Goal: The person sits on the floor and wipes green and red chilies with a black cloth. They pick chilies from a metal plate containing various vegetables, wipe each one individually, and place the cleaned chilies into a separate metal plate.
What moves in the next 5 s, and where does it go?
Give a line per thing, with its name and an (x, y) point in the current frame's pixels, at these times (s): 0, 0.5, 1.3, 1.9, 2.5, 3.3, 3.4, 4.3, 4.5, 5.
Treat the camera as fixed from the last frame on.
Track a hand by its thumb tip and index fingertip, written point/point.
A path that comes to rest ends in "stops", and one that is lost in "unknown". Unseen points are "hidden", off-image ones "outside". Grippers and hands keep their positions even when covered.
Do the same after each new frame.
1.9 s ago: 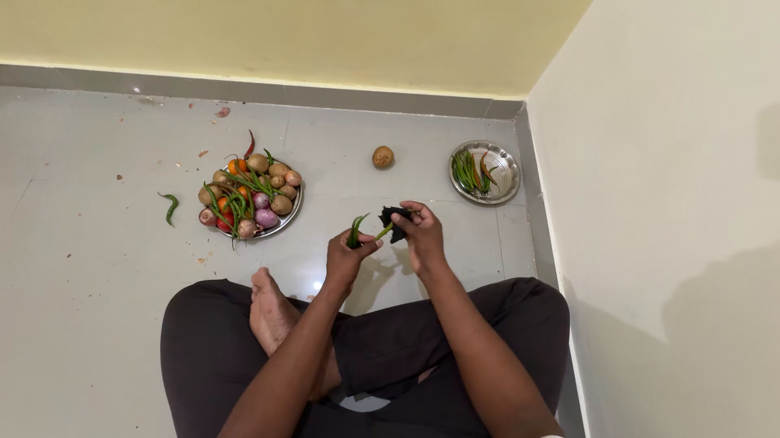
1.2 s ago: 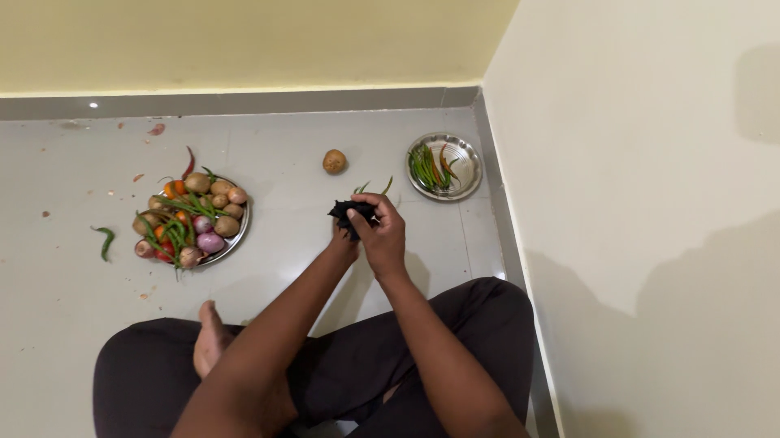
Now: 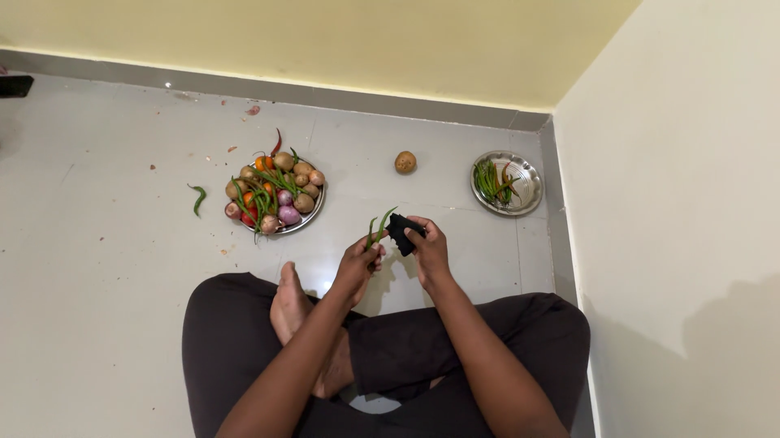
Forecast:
black cloth: (403, 232) (401, 235) (389, 236) (395, 232) (378, 228) (381, 236) (382, 238) (406, 219) (401, 222) (402, 225)
green chili: (383, 226) (379, 222) (388, 228) (386, 219) (386, 219) (395, 220) (397, 221) (399, 232) stops
green chili: (370, 232) (365, 230) (360, 236) (356, 228) (346, 225) (361, 234) stops
left hand: (378, 243)/(388, 233) (371, 240)/(379, 223) (361, 232)/(364, 220) (385, 240)/(378, 239) (378, 237)/(370, 237) (382, 244)/(376, 245) (384, 245)/(378, 246) (387, 245)/(385, 248) (385, 244)/(385, 247) (390, 249)/(378, 248)
right hand: (406, 229)/(408, 218) (402, 231)/(403, 225) (384, 240)/(390, 227) (396, 229)/(398, 220) (394, 233)/(385, 220) (384, 239)/(392, 225) (386, 238)/(395, 224) (412, 219)/(425, 200) (406, 224)/(417, 204) (408, 223)/(417, 207)

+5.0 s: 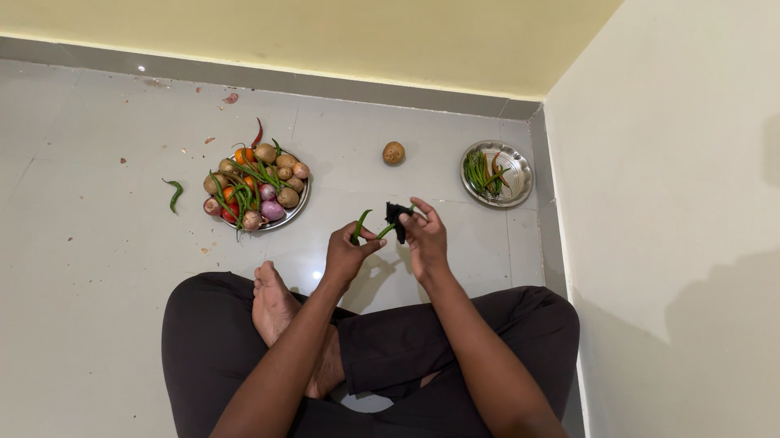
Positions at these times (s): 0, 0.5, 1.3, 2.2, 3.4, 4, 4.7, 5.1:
black cloth: (397, 219) (392, 224) (387, 227) (385, 231) (438, 198) (431, 201) (389, 221) (370, 223)
green chili: (390, 227) (392, 228) (394, 222) (398, 221) (452, 178) hidden hidden hidden
green chili: (358, 225) (364, 229) (365, 229) (364, 230) (444, 181) (379, 215) (365, 209) (384, 204)
left hand: (384, 244)/(372, 243) (385, 246)/(372, 246) (379, 238)/(380, 245) (383, 246)/(372, 246) (449, 190)/(444, 197) (372, 226)/(385, 225) (371, 238)/(373, 219) (370, 234)/(361, 228)
right hand: (403, 217)/(412, 200) (395, 223)/(404, 205) (392, 226)/(391, 216) (388, 228)/(388, 220) (447, 192)/(444, 185) (453, 199)/(439, 187) (405, 219)/(390, 206) (380, 229)/(373, 217)

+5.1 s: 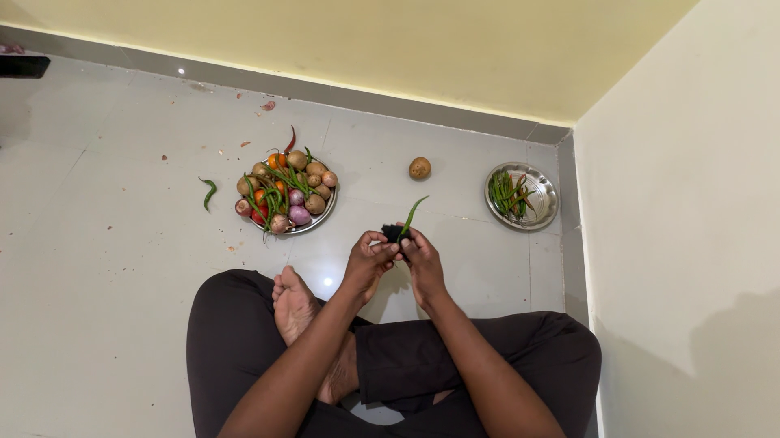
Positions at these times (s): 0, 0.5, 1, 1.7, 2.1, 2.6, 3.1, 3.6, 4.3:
black cloth: (396, 235) (408, 238) (401, 244) (398, 248) (413, 238) (409, 243) (397, 244) (418, 232) (402, 242)
green chili: (411, 217) (418, 230) (419, 228) (412, 234) (409, 245) (418, 236) (417, 232) (414, 240) (418, 235)
right hand: (405, 241)/(399, 229) (422, 232)/(414, 222) (403, 245)/(402, 235) (394, 252)/(395, 240) (415, 238)/(416, 226) (411, 241)/(412, 231) (396, 247)/(395, 237) (426, 232)/(429, 223) (405, 243)/(405, 232)

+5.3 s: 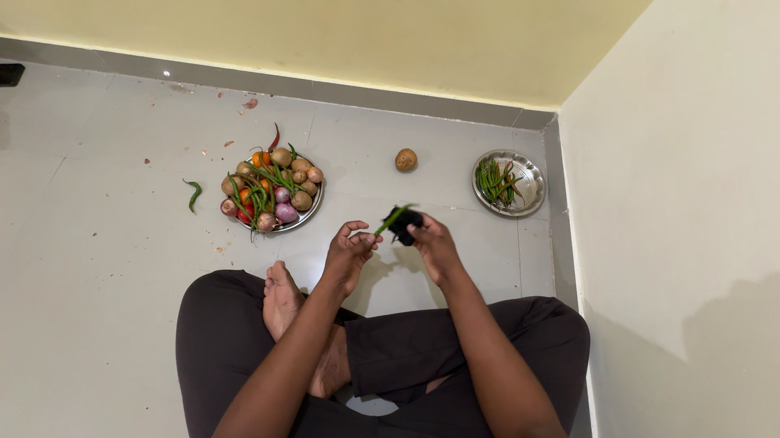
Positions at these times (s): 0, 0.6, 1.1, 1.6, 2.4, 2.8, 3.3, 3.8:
black cloth: (405, 225) (384, 236) (385, 238) (387, 232) (413, 221) (400, 228) stops
green chili: (391, 220) (399, 217) (407, 221) (405, 223) (401, 232) (397, 234) (401, 228) (396, 236)
left hand: (373, 236)/(368, 226) (379, 241)/(377, 234) (383, 249)/(372, 241) (382, 245)/(371, 235) (384, 247)/(390, 250) (386, 248)/(388, 249) stops
right hand: (410, 226)/(403, 215) (394, 238)/(382, 224) (392, 235)/(387, 228) (394, 233)/(394, 220) (418, 216)/(418, 207) (406, 220)/(403, 213) (401, 223)/(397, 218) (407, 222)/(400, 215)

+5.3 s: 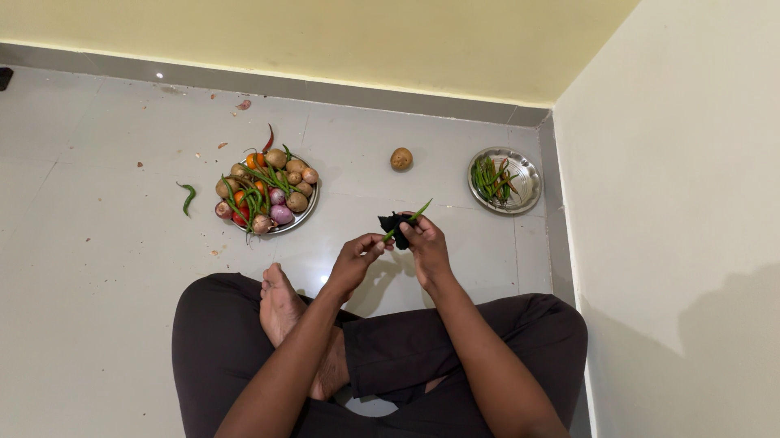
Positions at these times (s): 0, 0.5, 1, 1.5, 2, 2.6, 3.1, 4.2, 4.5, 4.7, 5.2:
black cloth: (395, 227) (385, 236) (391, 234) (401, 233) (387, 237) (400, 225) (420, 211) (397, 231) (389, 235) stops
green chili: (408, 220) (406, 219) (409, 218) (403, 231) (396, 230) (390, 244) (454, 222) hidden hidden hidden hidden
left hand: (383, 244)/(390, 246) (380, 247)/(379, 247) (382, 246)/(384, 247) (384, 252)/(386, 251) (387, 254)/(378, 253) (388, 264)/(382, 253) (446, 239)/(441, 240) (377, 239)/(373, 228) (385, 235)/(379, 232) (385, 236)/(380, 232) (379, 233)/(368, 216)
right hand: (402, 224)/(401, 216) (387, 236)/(385, 224) (393, 234)/(393, 221) (407, 228)/(405, 218) (389, 235)/(386, 226) (401, 221)/(399, 213) (416, 211)/(418, 200) (419, 217)/(407, 217) (393, 234)/(396, 222) (393, 236)/(391, 224) (395, 235)/(401, 210)

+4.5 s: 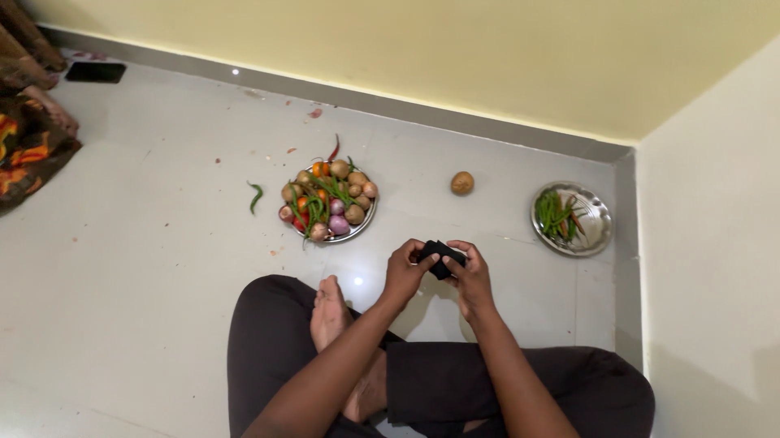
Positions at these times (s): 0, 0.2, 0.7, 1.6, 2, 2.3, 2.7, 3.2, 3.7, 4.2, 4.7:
black cloth: (440, 258) (439, 258) (439, 256) (439, 259) (433, 263) (431, 260) (432, 259) (436, 262) (456, 260) (455, 257) (457, 251)
curved green chili: (257, 196) (257, 196) (257, 196) (257, 196) (260, 191) (292, 129) (298, 120) (311, 105) (423, 275) (420, 265) (422, 262)
red chili: (335, 148) (335, 148) (335, 148) (335, 148) (335, 148) (335, 148) (336, 141) (326, 90) (443, 258) (439, 250) (444, 241)
left hand: (437, 257)/(431, 254) (437, 259)/(432, 253) (431, 255)/(422, 236) (305, 181)/(301, 175) (264, 197)/(252, 195) (292, 135)/(286, 130) (330, 145)/(320, 143) (324, 103)/(322, 100) (433, 278)/(437, 266) (436, 263)/(436, 257) (442, 258)/(436, 257)
right hand: (445, 258)/(449, 246) (444, 260)/(444, 247) (448, 260)/(457, 235) (438, 265)/(448, 260) (433, 266)/(441, 263) (431, 264)/(438, 260) (433, 262)/(439, 258) (435, 264)/(442, 259) (456, 257)/(458, 248) stops

